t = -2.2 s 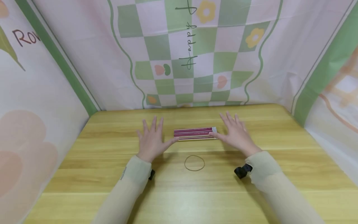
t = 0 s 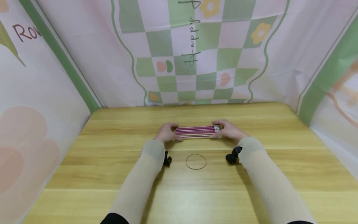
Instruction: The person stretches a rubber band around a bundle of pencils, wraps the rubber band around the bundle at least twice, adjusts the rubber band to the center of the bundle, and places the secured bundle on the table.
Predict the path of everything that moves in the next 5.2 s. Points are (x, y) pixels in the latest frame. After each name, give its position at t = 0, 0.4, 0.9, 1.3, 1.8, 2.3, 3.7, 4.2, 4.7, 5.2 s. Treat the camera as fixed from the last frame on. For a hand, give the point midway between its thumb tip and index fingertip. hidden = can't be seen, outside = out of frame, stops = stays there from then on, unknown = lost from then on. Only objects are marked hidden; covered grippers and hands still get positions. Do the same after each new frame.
left hand: (188, 132) (188, 134) (189, 134) (189, 135) (189, 135) (189, 135) (189, 139) (189, 140) (189, 139) (191, 134)
right hand: (218, 129) (218, 131) (218, 131) (218, 133) (218, 133) (217, 133) (219, 136) (219, 135) (220, 138) (219, 134)

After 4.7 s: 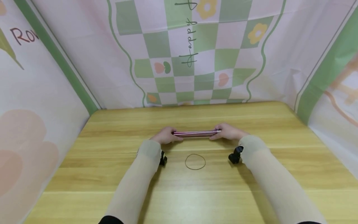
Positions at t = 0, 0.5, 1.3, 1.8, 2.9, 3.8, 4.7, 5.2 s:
bundle of red pencils: (196, 133) (197, 133) (197, 132) (197, 133) (201, 137) (206, 134) stops
rubber band: (195, 162) (195, 162) (195, 162) (195, 162) (195, 162) (195, 162) (197, 158) (194, 150)
left hand: (188, 140) (190, 135) (194, 132) (195, 131) (198, 137) (198, 151) (204, 148) (203, 142)
right hand: (219, 138) (218, 134) (214, 132) (213, 132) (216, 136) (228, 134) stops

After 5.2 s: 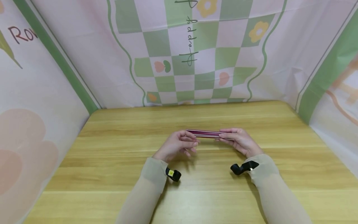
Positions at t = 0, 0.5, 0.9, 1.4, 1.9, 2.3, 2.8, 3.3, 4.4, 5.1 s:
rubber band: (194, 150) (189, 145) (181, 141) (183, 138) (189, 137) (189, 137) (191, 138) (191, 140) (193, 135) (195, 134)
left hand: (204, 142) (200, 139) (192, 133) (194, 135) (202, 134) (203, 134) (205, 138) (205, 141) (209, 142) (205, 138)

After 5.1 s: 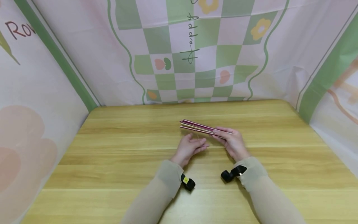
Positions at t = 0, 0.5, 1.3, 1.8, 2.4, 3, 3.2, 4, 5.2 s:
bundle of red pencils: (203, 129) (202, 128) (202, 127) (203, 128) (204, 135) (204, 137) (203, 138) (201, 135) (198, 128)
rubber band: (195, 133) (195, 132) (192, 129) (188, 129) (186, 134) (187, 136) (186, 136) (188, 137) (192, 129)
left hand: (205, 137) (203, 133) (202, 129) (200, 130) (199, 134) (202, 138) (201, 137) (199, 134) (205, 137)

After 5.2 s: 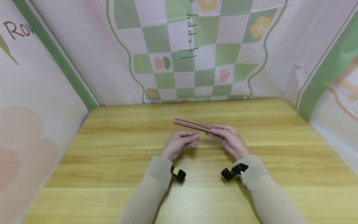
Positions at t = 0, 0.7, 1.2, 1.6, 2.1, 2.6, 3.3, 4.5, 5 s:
bundle of red pencils: (197, 127) (198, 126) (199, 124) (200, 126) (203, 129) (204, 130) (204, 132) (201, 134) (198, 131)
rubber band: (192, 128) (190, 127) (187, 124) (184, 124) (183, 127) (181, 129) (180, 130) (186, 134) (185, 131)
left hand: (205, 136) (198, 129) (195, 124) (195, 125) (195, 129) (196, 130) (196, 130) (198, 133) (193, 129)

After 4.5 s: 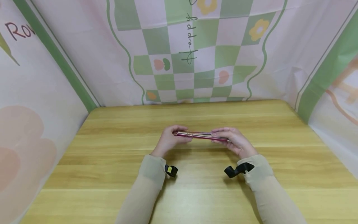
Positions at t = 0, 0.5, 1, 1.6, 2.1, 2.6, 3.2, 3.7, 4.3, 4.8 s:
left hand: (197, 135) (192, 131) (190, 131) (192, 130) (197, 132) (197, 132) (195, 133) (198, 134) (200, 136) (198, 139)
right hand: (220, 134) (219, 131) (220, 128) (222, 121) (218, 123) (216, 127) (218, 126) (215, 133) stops

